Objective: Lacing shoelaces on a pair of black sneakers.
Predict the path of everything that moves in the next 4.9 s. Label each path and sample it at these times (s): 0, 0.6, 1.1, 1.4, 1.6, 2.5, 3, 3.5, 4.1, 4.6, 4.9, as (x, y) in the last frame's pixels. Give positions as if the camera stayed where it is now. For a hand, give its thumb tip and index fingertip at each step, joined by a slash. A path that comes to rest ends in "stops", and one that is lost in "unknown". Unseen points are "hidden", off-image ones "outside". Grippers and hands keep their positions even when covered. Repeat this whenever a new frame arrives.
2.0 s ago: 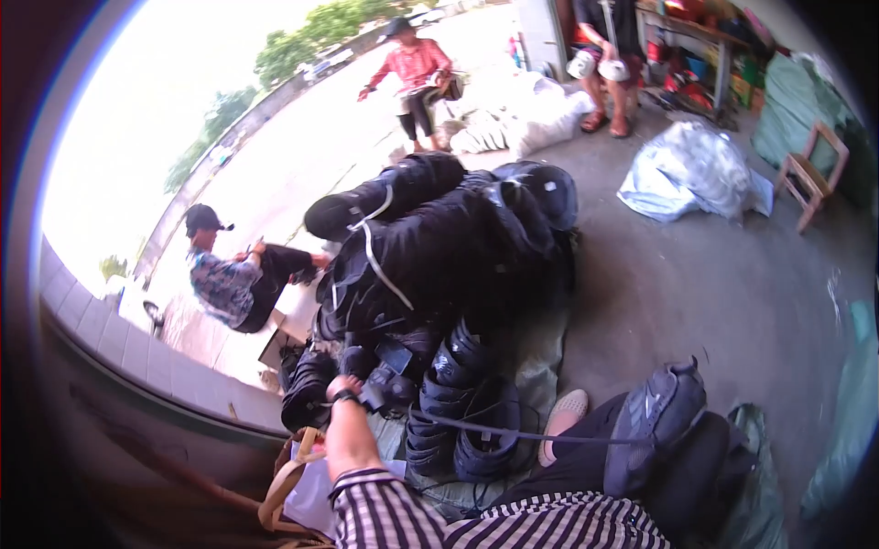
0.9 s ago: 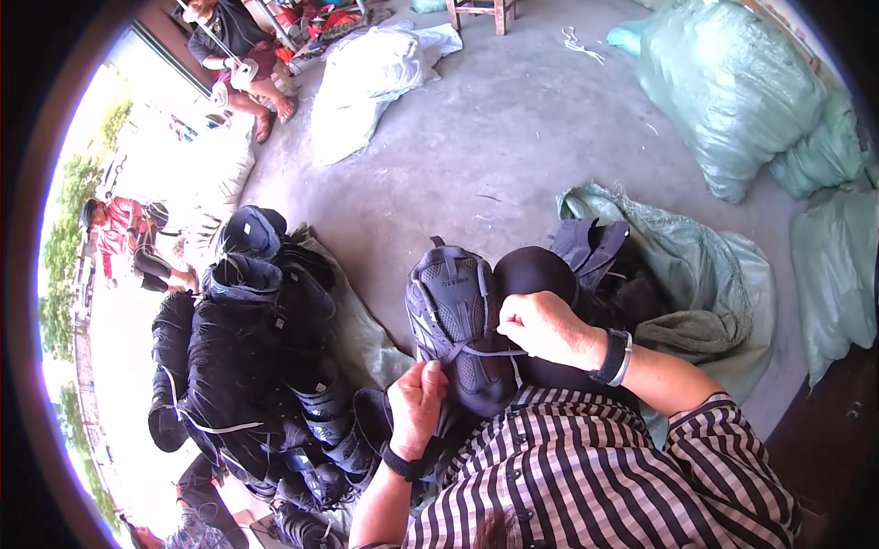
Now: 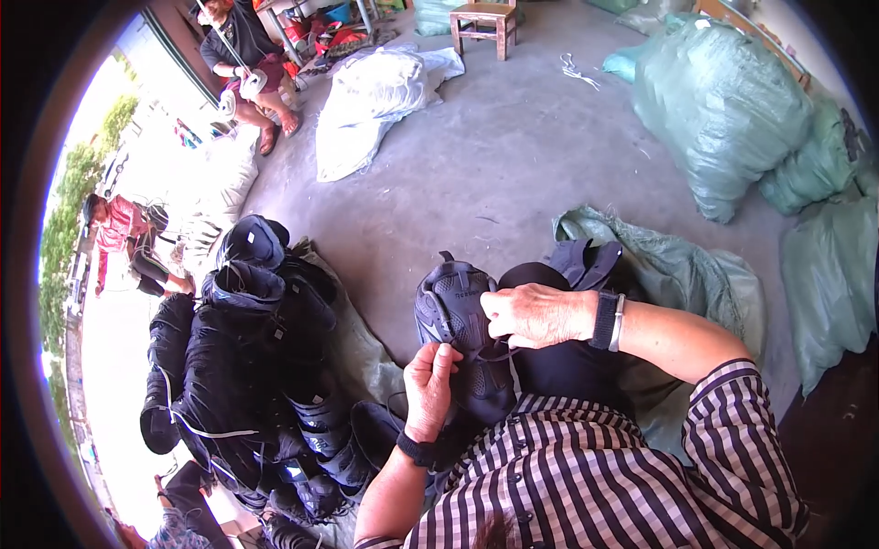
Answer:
black sneaker upper: (466, 336) (467, 334) (467, 332) (466, 336) (470, 338) (468, 325) (468, 312) (471, 317) stops
black shoelace: (489, 357) (489, 353) (481, 353) (469, 355) (468, 356) hidden hidden hidden hidden hidden hidden
left hand: (447, 346)/(458, 359) (450, 344)/(459, 341) (449, 361)/(449, 367) (449, 358)/(451, 366) (449, 355)/(450, 364) (457, 359)/(451, 358) (451, 344)/(448, 329) (467, 347)/(459, 329) (479, 334)/(468, 321) (474, 329)/(446, 318) (475, 324)/(443, 312)
right hand: (510, 343)/(508, 330) (495, 329)/(501, 330) (484, 314)/(482, 318) (464, 324)/(456, 324) (464, 330)/(459, 321) (455, 344)/(459, 344) (464, 341)/(462, 337) (469, 318)/(470, 312) (452, 286)/(457, 287) (453, 305)/(453, 296) (452, 310)/(453, 301)

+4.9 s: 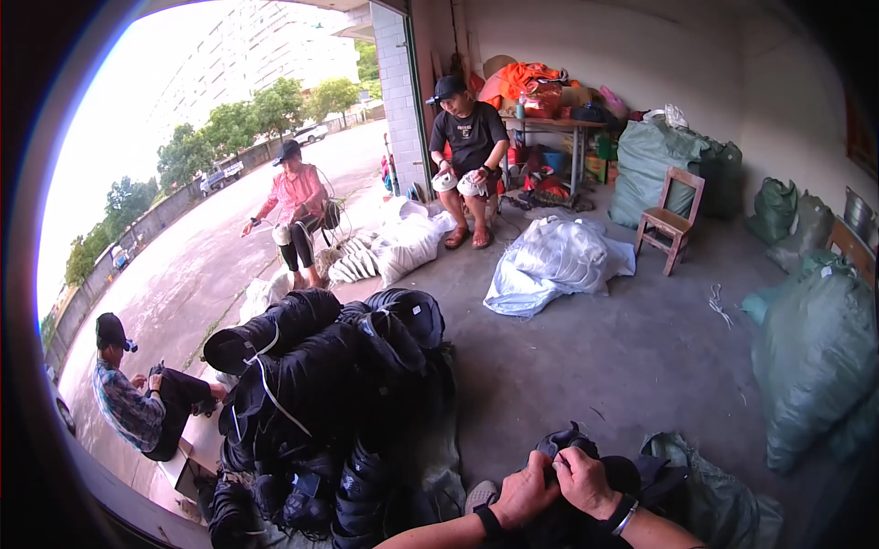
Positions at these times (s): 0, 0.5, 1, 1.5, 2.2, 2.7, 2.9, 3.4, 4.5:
black sneaker upper: (558, 478) (556, 480) (545, 475) (548, 486) (541, 483) (541, 483) (546, 482) (548, 482) (537, 485)
black shoelace: hidden hidden (559, 457) (590, 454) (538, 484) (550, 491) (559, 492) (562, 490) (552, 493)
left hand: (562, 480)/(544, 461) (555, 480)/(552, 460) (556, 486)/(539, 460) (543, 485)/(547, 464) (404, 384)/(413, 388) (470, 460)/(469, 469) (525, 499)/(535, 489) (528, 491)/(530, 486) (511, 494)/(501, 489)
right hand: (556, 462)/(561, 456) (562, 453)/(565, 452) (576, 446)/(576, 448) (625, 404)/(621, 410) (664, 436)/(666, 440) (690, 458)/(689, 455) (573, 523)/(574, 513) (587, 513)/(590, 506) (641, 469)/(645, 471)

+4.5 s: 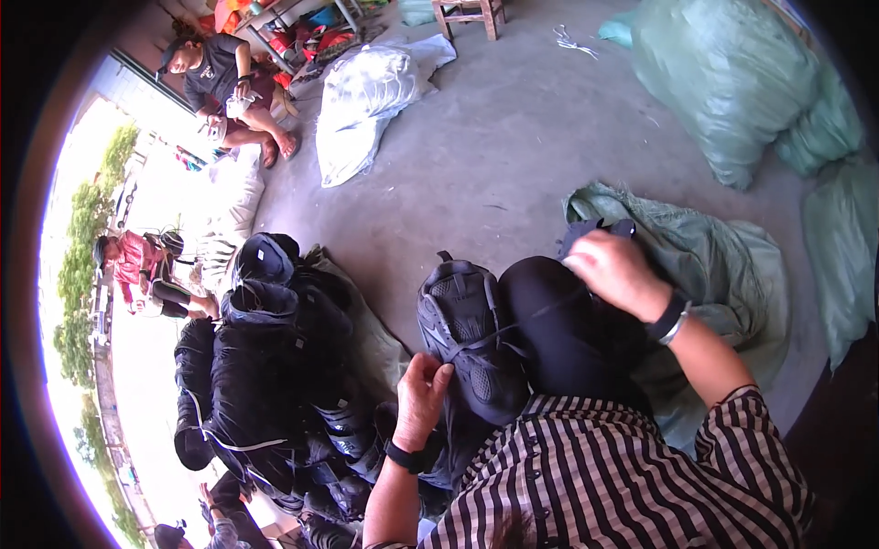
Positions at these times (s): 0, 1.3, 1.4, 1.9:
black shoelace: (483, 343) (471, 341) (473, 341) (460, 343)
left hand: (448, 367)/(436, 367) (366, 336)/(391, 343) (362, 335)/(386, 344) (280, 356)/(296, 338)
right hand: (569, 262)/(578, 260) (512, 326)/(509, 326) (509, 341)/(510, 350) (510, 319)/(508, 314)

